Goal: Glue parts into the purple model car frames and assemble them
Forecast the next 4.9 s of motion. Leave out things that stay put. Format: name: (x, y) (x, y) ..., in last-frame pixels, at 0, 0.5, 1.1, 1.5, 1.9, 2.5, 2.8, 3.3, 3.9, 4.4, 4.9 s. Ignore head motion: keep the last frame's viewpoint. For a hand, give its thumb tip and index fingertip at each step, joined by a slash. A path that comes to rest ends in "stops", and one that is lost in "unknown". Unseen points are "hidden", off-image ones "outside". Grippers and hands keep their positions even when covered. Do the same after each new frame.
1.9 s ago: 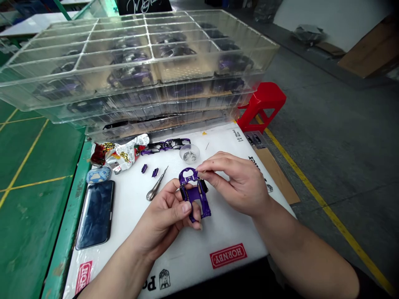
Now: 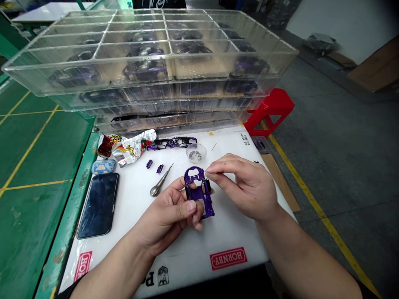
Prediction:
purple model car body: (198, 193) (196, 191) (197, 192) (198, 192) (198, 192) (197, 194) (196, 194) (197, 193) (195, 186) (189, 180) (193, 182)
wooden glue toothpick: (205, 175) (205, 175) (205, 175) (205, 175) (206, 175) (204, 177) (204, 177) (205, 176) (206, 173) (216, 194) (212, 194)
left hand: (201, 205)/(199, 188) (200, 204)/(196, 189) (201, 206)/(197, 190) (201, 205)/(197, 190) (201, 203)/(197, 189) (202, 208)/(196, 194) (202, 208)/(196, 194) (203, 207)/(197, 193) (200, 195)/(195, 182) (196, 191)/(189, 178) (196, 193)/(195, 176)
right hand: (209, 174)/(205, 174) (209, 174)/(205, 174) (209, 174)/(205, 174) (209, 174)/(205, 174) (209, 174)/(205, 174) (208, 174)/(205, 175) (208, 175)/(205, 175) (209, 175)/(206, 175) (213, 171)/(209, 172) (212, 181)/(209, 181) (203, 181)/(201, 176)

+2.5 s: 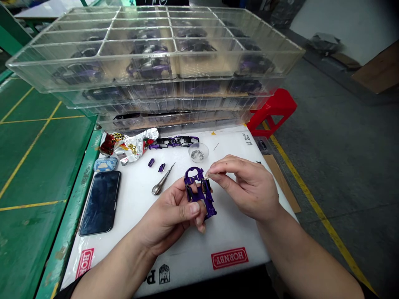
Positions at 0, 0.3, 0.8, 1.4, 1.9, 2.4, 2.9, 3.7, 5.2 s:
purple model car body: (199, 194) (199, 194) (200, 193) (197, 185) (192, 179) (196, 182) (196, 180) (197, 168) (198, 174)
wooden glue toothpick: (207, 176) (207, 176) (208, 175) (209, 172) (218, 194) stops
left hand: (205, 207)/(199, 193) (205, 207)/(199, 193) (206, 206)/(199, 192) (203, 195)/(197, 182) (199, 190)/(192, 178) (199, 192)/(198, 176) (200, 193)/(197, 175) (179, 179)/(172, 160) (181, 176)/(185, 183)
right hand: (212, 174)/(208, 174) (211, 175)/(209, 175) (212, 174)/(209, 174) (216, 171)/(212, 172) (214, 181)/(211, 181) (206, 180)/(204, 175) (208, 177)/(206, 170) (213, 168)/(213, 157) (211, 167)/(208, 160)

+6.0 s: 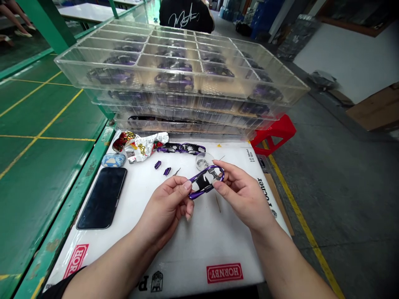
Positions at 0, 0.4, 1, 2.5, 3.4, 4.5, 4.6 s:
purple model car body: (206, 181) (203, 183) (202, 183) (214, 200) stops
left hand: (196, 182)/(189, 187) (194, 183)/(182, 186) (193, 181)/(183, 187) (207, 213)/(205, 189) (210, 214)/(204, 188) (210, 219)/(205, 184) (211, 221)/(205, 184)
right hand: (212, 182)/(211, 162) (209, 183)/(208, 167) (213, 179)/(210, 170) (212, 221)/(213, 186) (210, 220)/(210, 185) (215, 225)/(214, 184) (215, 226)/(214, 184)

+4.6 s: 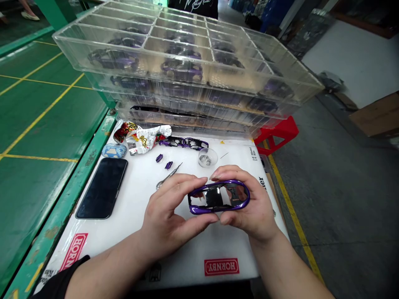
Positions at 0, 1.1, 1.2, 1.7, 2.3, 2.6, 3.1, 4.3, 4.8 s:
purple model car body: (218, 197) (213, 193) (213, 193) (211, 185) (219, 186) (223, 189) (212, 179) (203, 175) (203, 175)
left hand: (214, 216)/(210, 180) (205, 208)/(203, 175) (205, 208)/(204, 175) (205, 198)/(200, 173) (209, 191)/(212, 196) (212, 195)/(215, 201) (206, 191)/(200, 177) (194, 192)/(191, 172) (194, 192)/(193, 172)
right hand: (219, 223)/(220, 180) (225, 217)/(222, 176) (224, 216)/(221, 176) (218, 197)/(219, 171) (218, 188)/(220, 175) (220, 191)/(223, 180) (219, 184)/(226, 164) (211, 188)/(206, 184) (211, 187)/(204, 183)

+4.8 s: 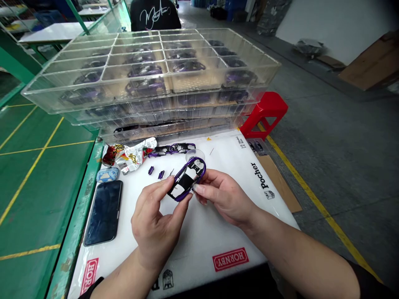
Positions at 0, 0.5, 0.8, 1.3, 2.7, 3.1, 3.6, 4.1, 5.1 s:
purple model car body: (187, 179) (191, 180) (192, 182) (192, 182) (195, 193) (200, 200) (201, 204) (201, 195) (187, 171)
left hand: (186, 195)/(175, 178) (189, 196)/(178, 175) (191, 197)/(181, 178) (190, 196)/(182, 180) (192, 206)/(185, 183) (200, 215)/(194, 188) (202, 220)/(194, 194) (201, 206)/(195, 187) (177, 190)/(157, 160)
right hand: (193, 188)/(191, 185) (205, 175)/(203, 157) (203, 178)/(201, 158) (199, 179)/(198, 161) (198, 216)/(196, 176) (199, 229)/(196, 186) (200, 222)/(196, 191) (198, 203)/(197, 183) (207, 161)/(208, 162)

